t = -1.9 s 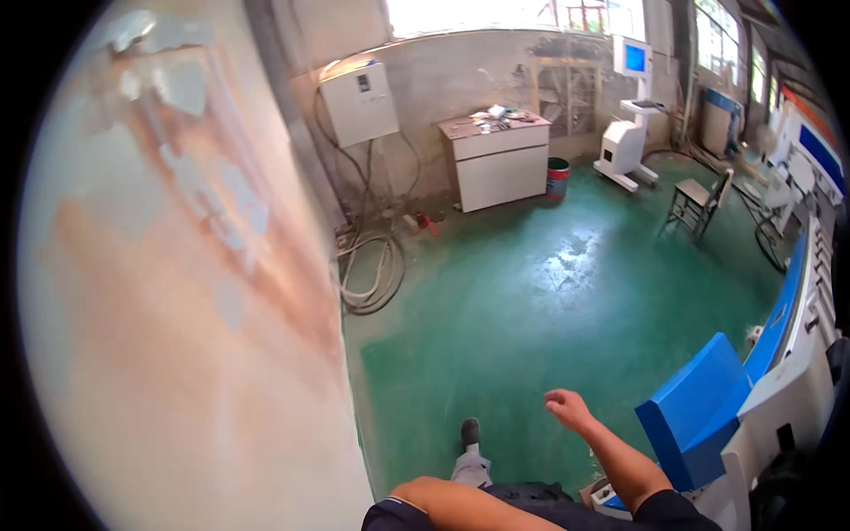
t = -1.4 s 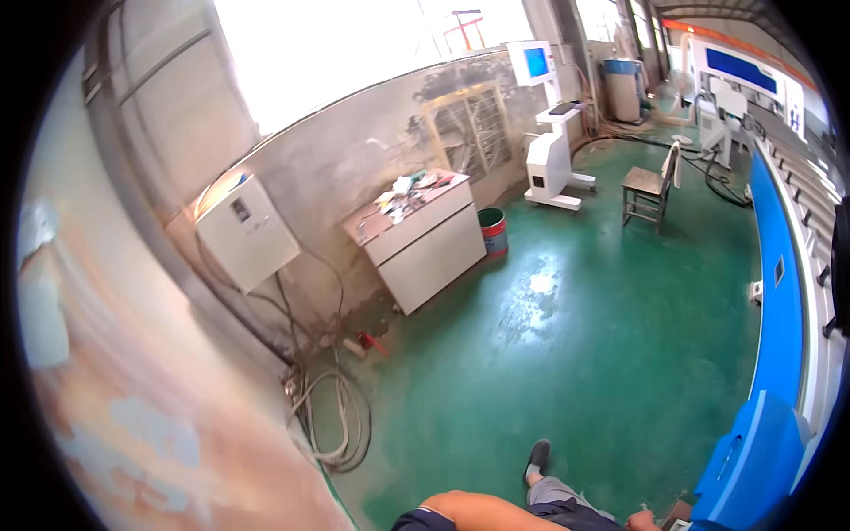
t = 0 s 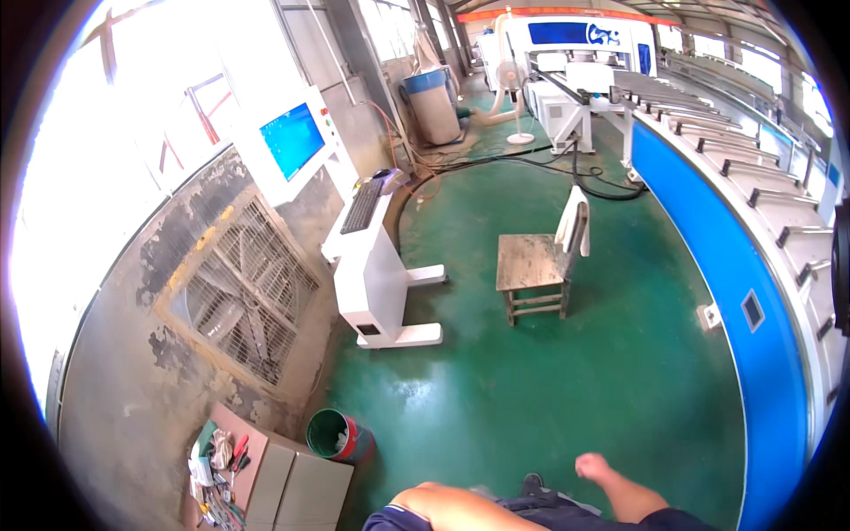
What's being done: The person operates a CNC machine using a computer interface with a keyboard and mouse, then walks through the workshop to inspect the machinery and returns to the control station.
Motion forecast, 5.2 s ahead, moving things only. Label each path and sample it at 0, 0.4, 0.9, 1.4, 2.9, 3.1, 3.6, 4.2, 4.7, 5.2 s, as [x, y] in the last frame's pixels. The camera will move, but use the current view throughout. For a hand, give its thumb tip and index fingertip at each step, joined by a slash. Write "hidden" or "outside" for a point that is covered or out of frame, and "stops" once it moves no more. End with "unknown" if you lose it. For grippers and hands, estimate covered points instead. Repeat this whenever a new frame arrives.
left hand: outside [480, 305]/[513, 332] [468, 162]/[474, 174] [429, 138]/[434, 144] [413, 127]/[414, 128] stops
right hand: [579, 466]/[577, 467] [570, 381]/[569, 384] [573, 361]/[576, 362] [498, 252]/[499, 258] [380, 190]/[372, 185] stops

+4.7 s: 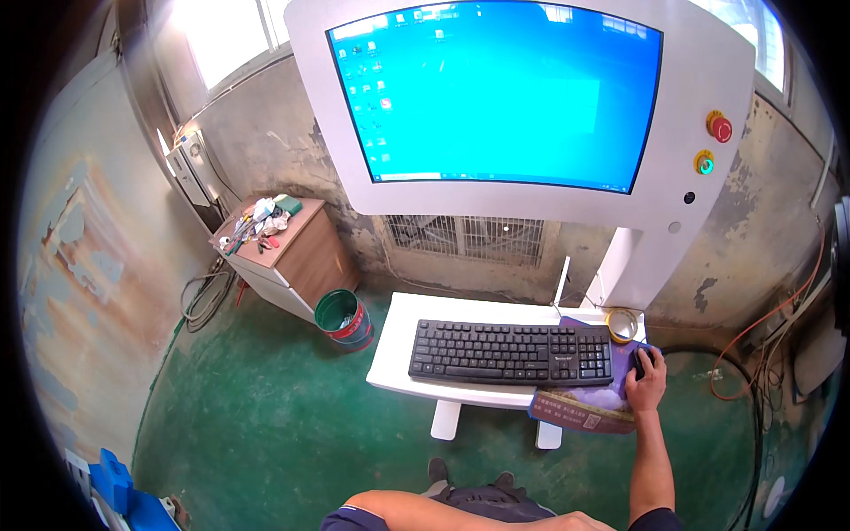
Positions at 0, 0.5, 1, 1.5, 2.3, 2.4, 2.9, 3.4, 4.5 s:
left hand: outside outside outside outside outside outside [391, 355]/[385, 354] [384, 345]/[384, 361] [382, 341]/[382, 357]

